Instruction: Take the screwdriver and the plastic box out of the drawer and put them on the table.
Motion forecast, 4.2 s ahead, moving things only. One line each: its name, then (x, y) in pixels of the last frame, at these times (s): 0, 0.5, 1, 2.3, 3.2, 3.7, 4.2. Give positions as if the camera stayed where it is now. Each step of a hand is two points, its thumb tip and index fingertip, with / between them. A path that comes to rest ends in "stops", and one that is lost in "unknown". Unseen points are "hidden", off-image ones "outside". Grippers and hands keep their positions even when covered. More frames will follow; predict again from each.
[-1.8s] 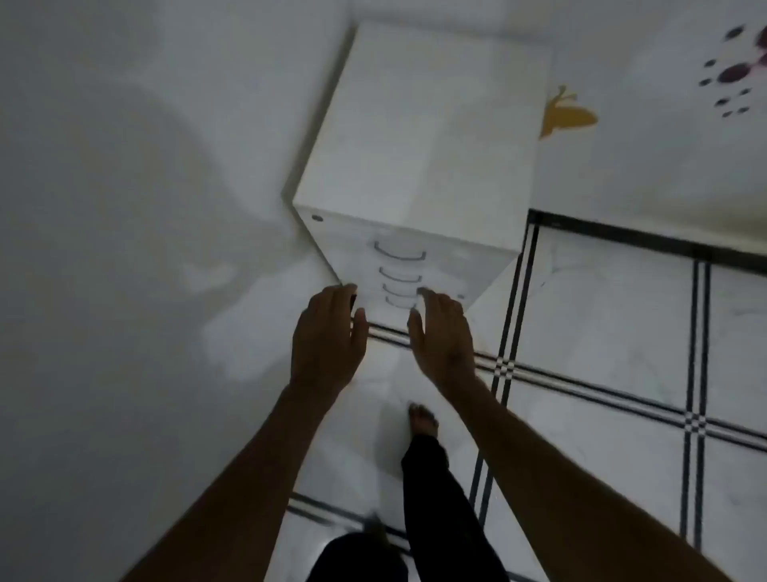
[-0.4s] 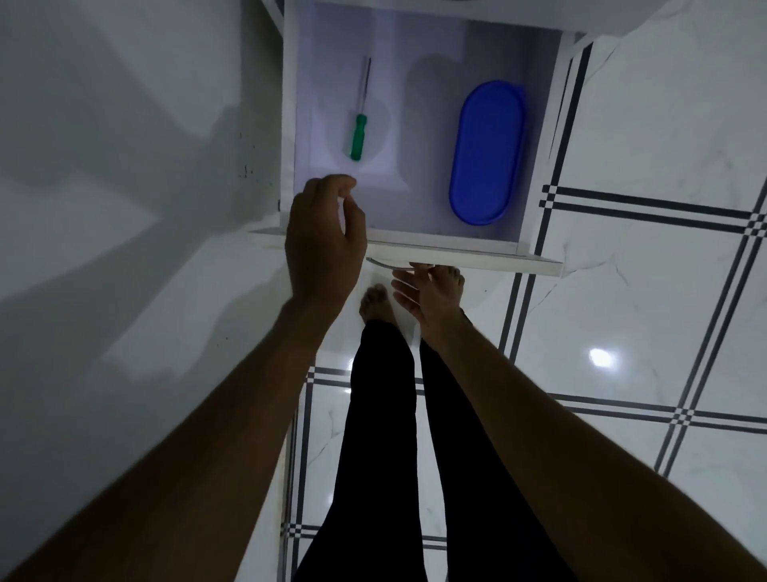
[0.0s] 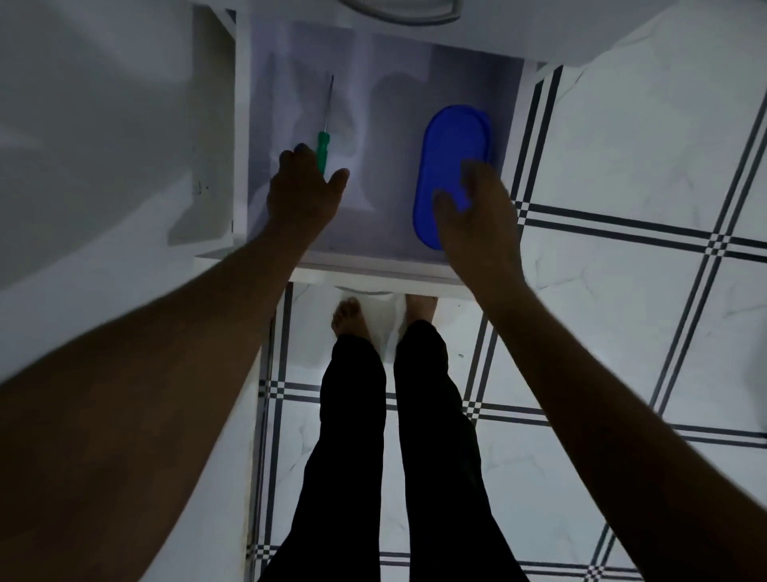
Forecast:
white drawer: (378, 174) (378, 174) (378, 174) (378, 104) (391, 73) (391, 73) hidden
green-handled screwdriver: (325, 132) (322, 127) (265, 154) (251, 236) (283, 191) hidden hidden
plastic box with blue lid: (451, 170) (425, 175) (387, 171) (363, 248) (418, 187) hidden hidden
left hand: (344, 164)/(309, 153) (333, 144)/(318, 146) (280, 173)/(274, 176) (265, 256)/(257, 246) (303, 215)/(289, 203) unknown
right hand: (438, 192)/(459, 165) (422, 202)/(468, 149) (385, 188)/(425, 172) (373, 266)/(435, 165) (426, 208)/(477, 125) unknown

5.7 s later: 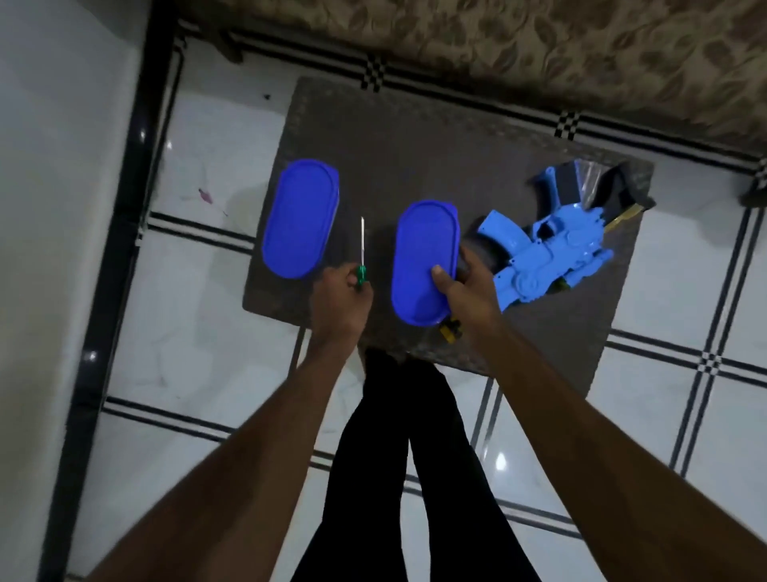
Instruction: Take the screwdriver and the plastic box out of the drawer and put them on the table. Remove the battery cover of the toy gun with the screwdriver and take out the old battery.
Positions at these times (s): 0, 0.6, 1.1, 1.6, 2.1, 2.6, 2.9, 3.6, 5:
plastic box with blue lid: (425, 262) (428, 253) (435, 252) (435, 252) (435, 252) (435, 252) (435, 252) (435, 252) (430, 243)
left hand: (364, 287)/(364, 276) (360, 280)/(350, 270) (515, 279)/(512, 259) outside outside outside outside (659, 274)/(620, 304) (419, 188)/(428, 224)
right hand: (433, 269)/(446, 245) (448, 265)/(467, 244) (752, 260)/(726, 224) outside outside outside outside (433, 159)/(374, 192) (342, 211)/(299, 237)

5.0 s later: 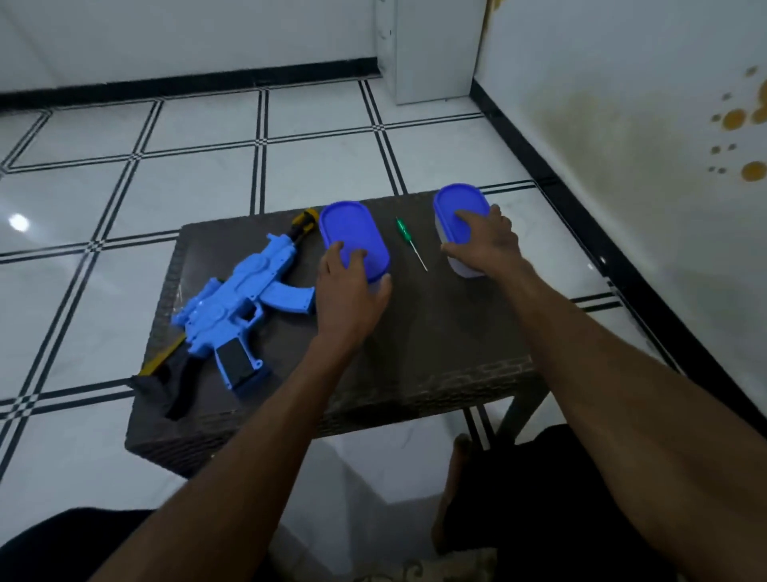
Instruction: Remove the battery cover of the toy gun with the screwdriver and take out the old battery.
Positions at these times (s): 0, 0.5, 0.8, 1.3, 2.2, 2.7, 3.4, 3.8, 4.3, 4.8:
green-handled screwdriver: (410, 241) (410, 241) (410, 241) (410, 241) (410, 241) (397, 225) (359, 263) (293, 296) (285, 306) (277, 308)
plastic box with blue lid: (355, 241) (356, 250) (356, 250) (397, 316) (474, 300) stops
plastic box with blue lid: (464, 224) (440, 189) (453, 205) stops
blue toy gun: (237, 306) (237, 306) (237, 306) (237, 306) (237, 306) (238, 300) (270, 288) stops
black battery cover: (236, 360) (236, 360) (236, 360) (236, 360) (239, 364) (240, 366) (279, 346) (275, 341) stops
left hand: (386, 277)/(363, 254) (351, 244)/(323, 222) (344, 263)/(336, 248) (369, 338)/(366, 307) (278, 299)/(288, 282) (234, 353)/(192, 305) (277, 335)/(242, 293) (282, 346)/(240, 298) stops
right hand: (442, 245)/(462, 210) (422, 202)/(438, 178) (381, 250)/(382, 245) (418, 338)/(427, 331) (391, 258)/(391, 242) (385, 250)/(404, 223) (350, 254)/(349, 253) (288, 290)/(292, 285) (279, 309)/(278, 282) (271, 316)/(260, 279)

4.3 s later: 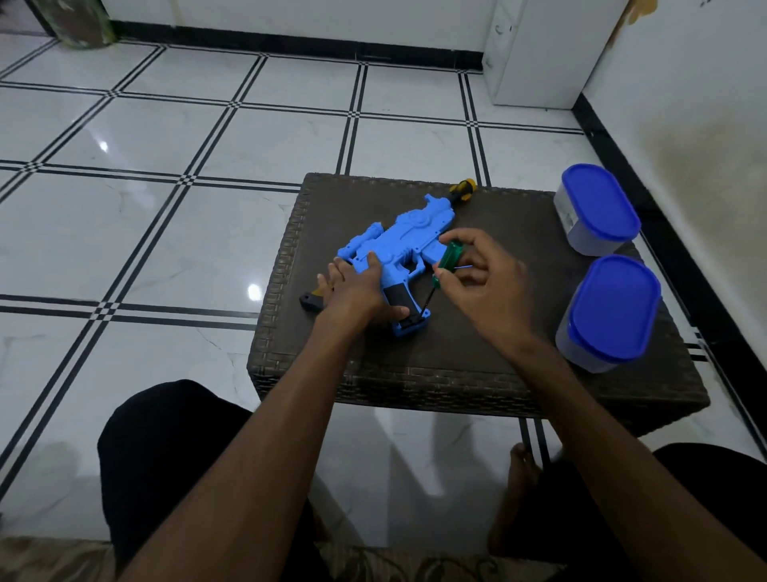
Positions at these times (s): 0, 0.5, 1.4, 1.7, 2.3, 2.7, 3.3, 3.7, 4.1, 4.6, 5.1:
green-handled screwdriver: (442, 269) (436, 268) (418, 267) (421, 280) (418, 277) (426, 267) (422, 279) (422, 275) stops
blue toy gun: (395, 250) (395, 247) (387, 245) (384, 244) stops
right hand: (437, 270)/(443, 242) (428, 275)/(430, 235) (419, 262)/(400, 253) (412, 261)/(408, 252) (404, 261)/(394, 240) (404, 265)/(407, 247) (411, 267)/(406, 247) (403, 267)/(405, 249) (409, 266)/(401, 254) (410, 271)/(403, 250) (408, 270)/(407, 251)

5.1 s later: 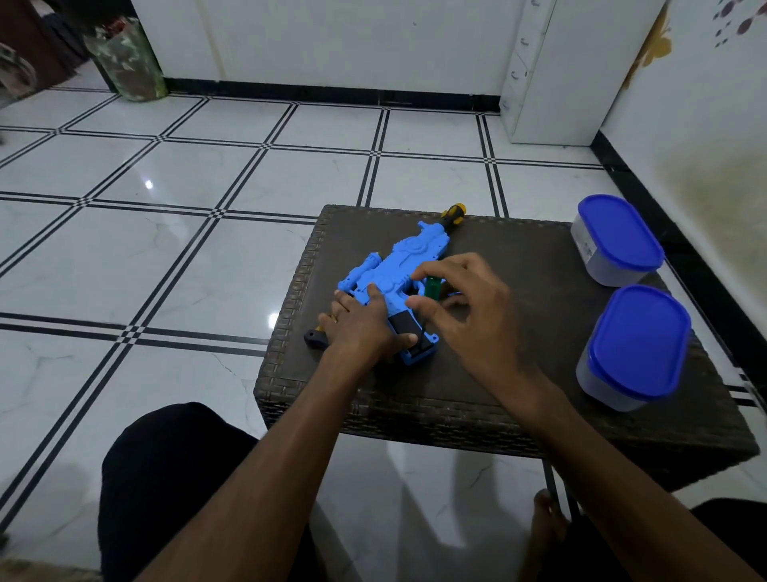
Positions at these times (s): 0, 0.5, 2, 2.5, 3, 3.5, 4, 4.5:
green-handled screwdriver: (430, 295) (431, 303) (437, 289) (436, 292) (435, 290) (437, 294) (460, 287) (537, 284)
right hand: (415, 294)/(415, 275) (412, 294)/(410, 267) (438, 282)/(416, 260) (443, 287)/(419, 260) (424, 290)/(409, 270) (425, 290)/(420, 263) (451, 276)/(447, 249) (534, 274)/(538, 263)

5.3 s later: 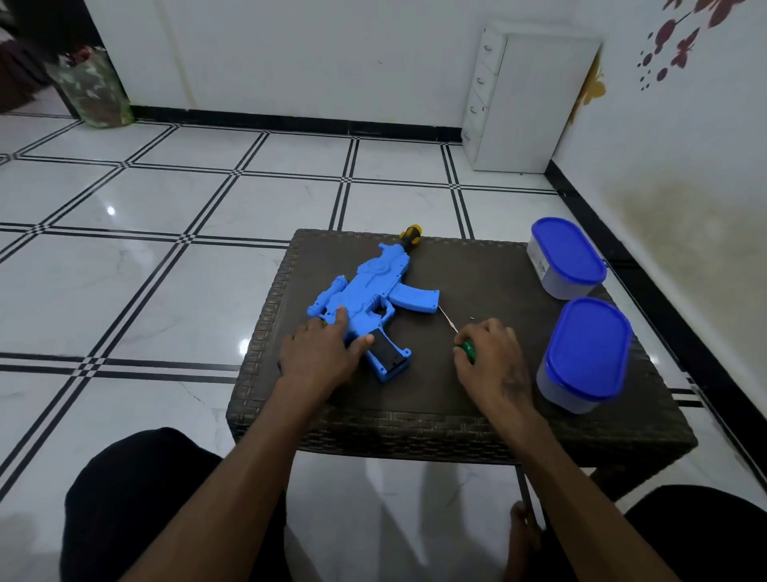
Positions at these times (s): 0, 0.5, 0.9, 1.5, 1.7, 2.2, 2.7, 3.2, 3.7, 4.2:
green-handled screwdriver: (461, 340) (446, 347) (446, 347) (446, 347) (446, 347) (446, 347) (446, 347) (464, 346) (421, 326) (382, 321)
blue toy gun: (366, 294) (348, 302) (338, 291) stops
black battery cover: (383, 353) (372, 355) (369, 345) (373, 346) (375, 346) (420, 330) (422, 348) stops
left hand: (370, 338)/(340, 303) (338, 354)/(328, 310) (349, 348)/(346, 315) (352, 346)/(345, 318) (351, 346)/(346, 318) (352, 347)/(346, 322) (360, 340)/(345, 324) (362, 350)/(366, 322) (363, 351)/(370, 329) (365, 347)/(372, 327)
right hand: (456, 346)/(457, 339) (360, 345)/(382, 352) (362, 336)/(378, 340) (366, 339)/(379, 341) (366, 348)/(382, 342) (427, 332)/(421, 315) (423, 352)/(410, 339) (467, 350)/(473, 339) (438, 291)/(438, 291) (390, 294)/(396, 294)

